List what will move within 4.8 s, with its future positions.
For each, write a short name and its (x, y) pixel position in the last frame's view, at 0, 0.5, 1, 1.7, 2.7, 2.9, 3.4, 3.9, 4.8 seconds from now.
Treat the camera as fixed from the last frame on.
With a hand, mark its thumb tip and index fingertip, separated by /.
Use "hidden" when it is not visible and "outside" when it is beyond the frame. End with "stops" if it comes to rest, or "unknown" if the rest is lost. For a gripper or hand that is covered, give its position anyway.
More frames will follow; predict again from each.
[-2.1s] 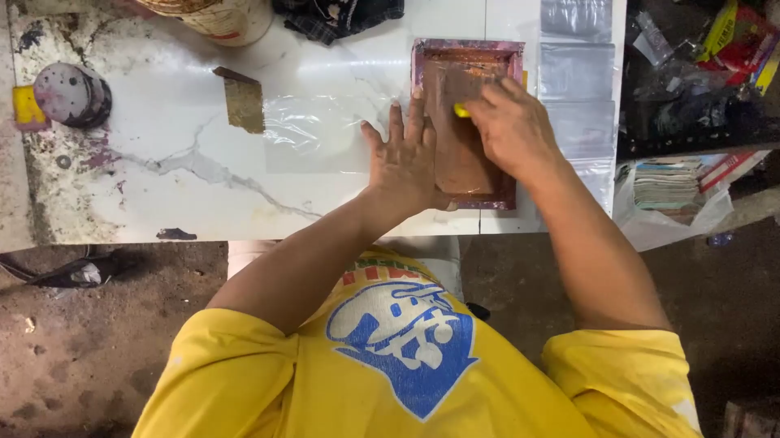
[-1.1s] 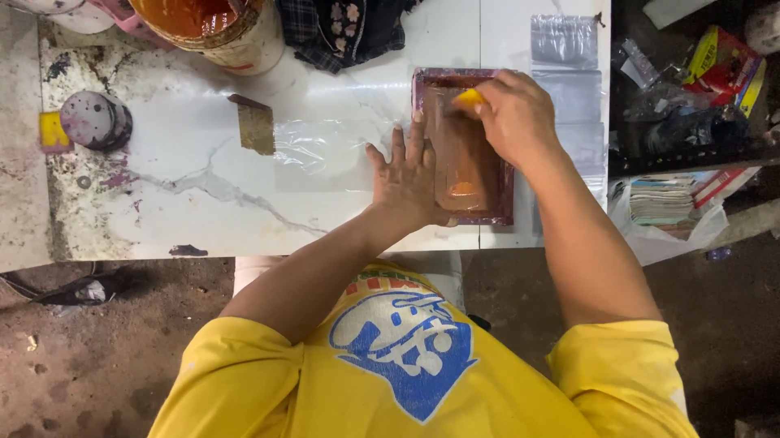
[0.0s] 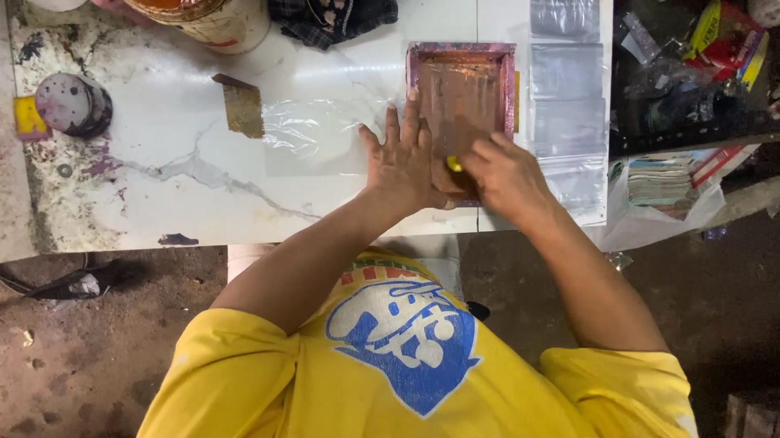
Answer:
small yellow squeegee: (456, 163) (467, 162) (462, 77) (462, 67) (467, 170) (465, 112) (467, 81) (460, 74) (459, 173)
right hand: (468, 171)/(472, 173) (483, 155)/(486, 162) (472, 84)/(470, 80) (469, 69)/(470, 66) (477, 170)/(485, 174) (468, 117)/(474, 117) (476, 88)/(480, 85) (474, 73)/(471, 78) (472, 178)/(479, 182)

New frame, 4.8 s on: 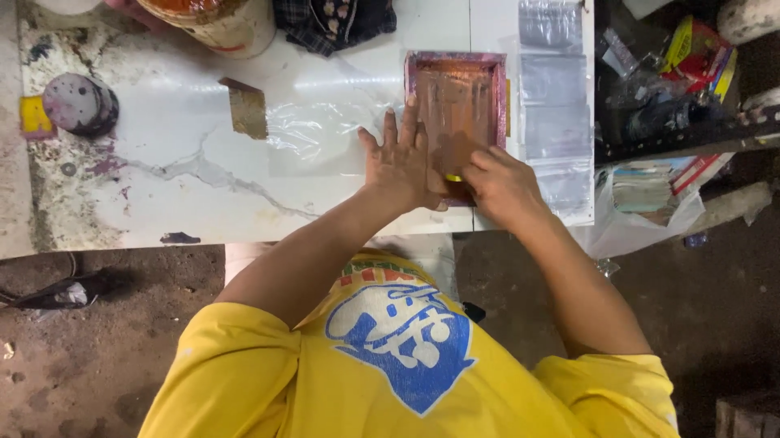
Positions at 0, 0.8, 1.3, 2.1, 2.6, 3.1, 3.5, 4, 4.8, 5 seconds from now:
small yellow squeegee: (455, 176) (458, 92) (452, 80) (450, 177) (463, 94) (459, 89) (455, 79) (450, 150) (466, 160) (458, 112)
right hand: (467, 181)/(474, 185) (465, 100)/(467, 95) (462, 88)/(459, 85) (465, 168)/(460, 175) (467, 103)/(469, 94) (465, 96)/(465, 93) (470, 83)/(459, 76) (457, 148)/(460, 154) (483, 155)/(474, 158) (471, 112)/(466, 114)

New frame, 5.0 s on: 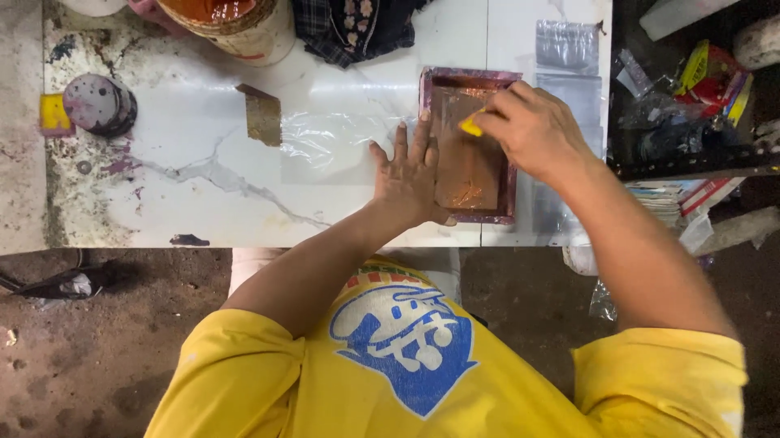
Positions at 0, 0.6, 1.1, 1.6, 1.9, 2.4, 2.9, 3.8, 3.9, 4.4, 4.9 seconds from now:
small yellow squeegee: (473, 124) (476, 105) (463, 103) (469, 163) (465, 175) (463, 191) (478, 102) (462, 100) (457, 115) (463, 191) (477, 121)
right hand: (487, 124)/(481, 126) (491, 111)/(492, 116) (478, 103)/(463, 96) (475, 169)/(477, 171) (472, 190)/(469, 180) (480, 205)/(474, 194) (483, 106)/(477, 103) (478, 99)/(462, 96) (468, 118)/(454, 109) (473, 189)/(475, 194) (490, 134)/(488, 118)

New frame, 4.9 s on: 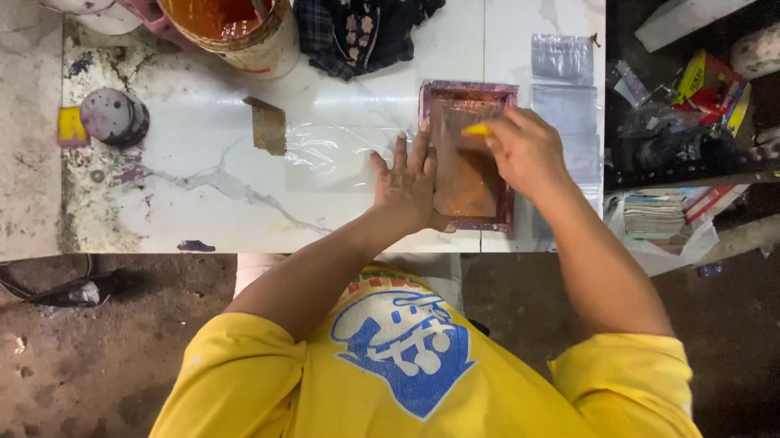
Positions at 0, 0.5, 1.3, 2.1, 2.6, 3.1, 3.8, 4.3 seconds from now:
small yellow squeegee: (475, 130) (475, 111) (468, 131) (465, 195) (494, 119) (469, 108) (471, 140) (468, 189)
right hand: (488, 142)/(486, 127) (476, 127)/(476, 118) (477, 132)/(470, 129) (475, 203)/(469, 196) (499, 124)/(502, 116) (482, 112)/(474, 103) (479, 146)/(477, 143) (473, 194)/(474, 190)

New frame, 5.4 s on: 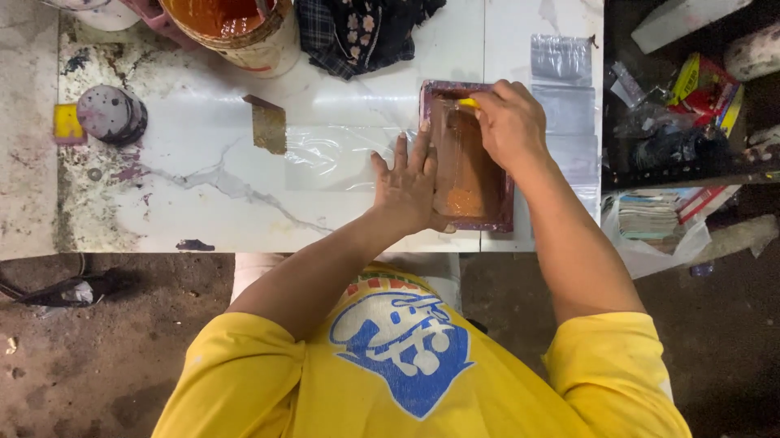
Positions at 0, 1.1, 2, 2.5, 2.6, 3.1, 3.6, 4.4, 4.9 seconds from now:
small yellow squeegee: (469, 102) (468, 212) (472, 121) (468, 121) (468, 137) (463, 205) (479, 131) (466, 120) (462, 207)
right hand: (479, 110)/(474, 104) (480, 207)/(482, 208) (477, 129)/(477, 120) (480, 125)/(471, 119) (474, 139)/(469, 139) (474, 210)/(478, 215) (487, 140)/(488, 132) (474, 124)/(472, 121) (476, 213)/(482, 216)

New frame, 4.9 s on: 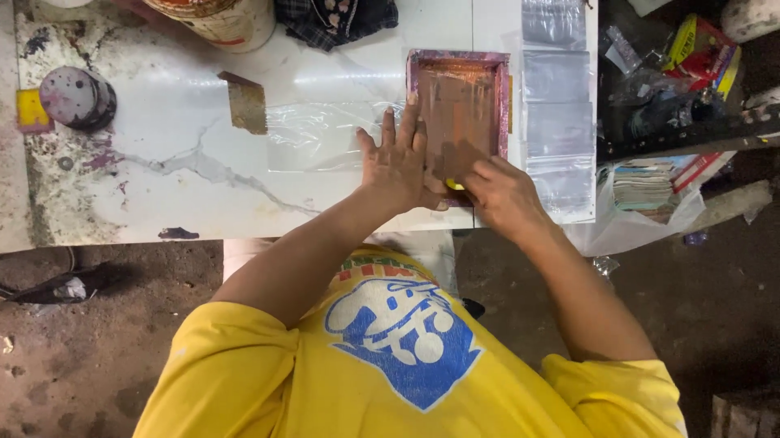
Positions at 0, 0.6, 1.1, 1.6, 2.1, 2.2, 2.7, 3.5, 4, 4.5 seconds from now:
small yellow squeegee: (455, 184) (468, 92) (461, 84) (454, 102) (458, 185) (465, 167) (464, 94) (457, 93) (455, 180) (468, 87)
right hand: (469, 190)/(475, 192) (474, 99)/(475, 90) (469, 90)/(467, 82) (463, 103)/(458, 104) (474, 182)/(468, 183) (473, 170)/(465, 166) (467, 101)/(470, 92) (466, 96)/(467, 99) (468, 186)/(472, 187) (477, 91)/(477, 80)

